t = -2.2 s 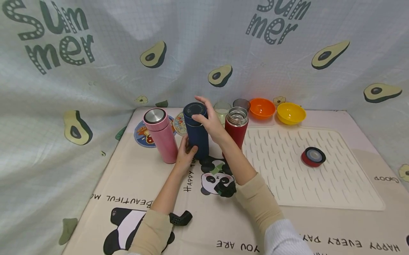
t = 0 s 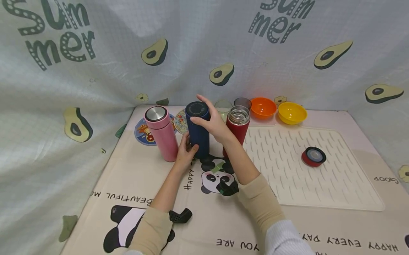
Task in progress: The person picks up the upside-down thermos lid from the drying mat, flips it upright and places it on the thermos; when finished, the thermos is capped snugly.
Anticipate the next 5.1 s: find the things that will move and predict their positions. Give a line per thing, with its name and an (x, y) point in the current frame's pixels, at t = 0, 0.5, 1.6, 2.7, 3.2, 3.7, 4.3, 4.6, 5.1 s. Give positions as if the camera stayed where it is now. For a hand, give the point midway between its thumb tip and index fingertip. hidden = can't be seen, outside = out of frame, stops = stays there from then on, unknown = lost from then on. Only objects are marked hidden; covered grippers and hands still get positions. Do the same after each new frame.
left hand: (193, 136) (193, 136) (193, 136) (193, 138) (194, 137) (194, 138) (191, 142) (194, 153) (206, 183)
right hand: (193, 107) (195, 108) (193, 108) (192, 111) (192, 111) (201, 116) (252, 146) (287, 144) (311, 154)

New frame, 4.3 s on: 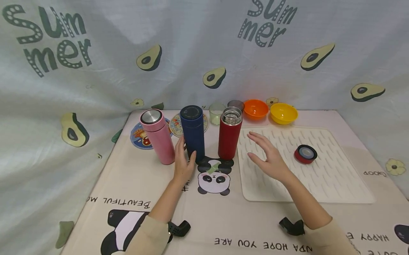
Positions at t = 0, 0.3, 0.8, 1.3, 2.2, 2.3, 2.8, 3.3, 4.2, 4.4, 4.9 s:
red thermos lid with steel top: (305, 154) (305, 154) (306, 154) (290, 149) (226, 183) (225, 183) (212, 169) (211, 170) (229, 172) (239, 153) (250, 113)
left hand: (186, 143) (190, 154) (202, 183) (204, 186) (220, 183) (219, 183) (206, 171) (201, 166) (213, 168) (211, 160) (219, 142)
right hand: (245, 145) (279, 143) (303, 151) (283, 147) (218, 182) (218, 182) (224, 173) (222, 172) (220, 169) (230, 152) (243, 114)

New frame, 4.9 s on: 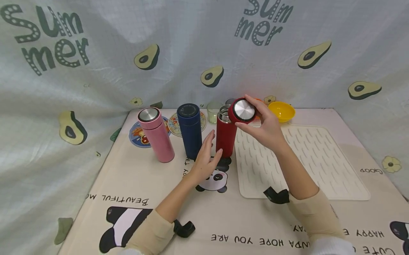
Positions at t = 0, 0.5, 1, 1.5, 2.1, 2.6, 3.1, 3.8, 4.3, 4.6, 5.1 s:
red thermos lid with steel top: (243, 111) (231, 107) (231, 107) stops
right hand: (238, 112) (229, 105) (229, 107) (226, 108) (228, 105) (225, 105) (226, 104) (226, 104) (225, 106) stops

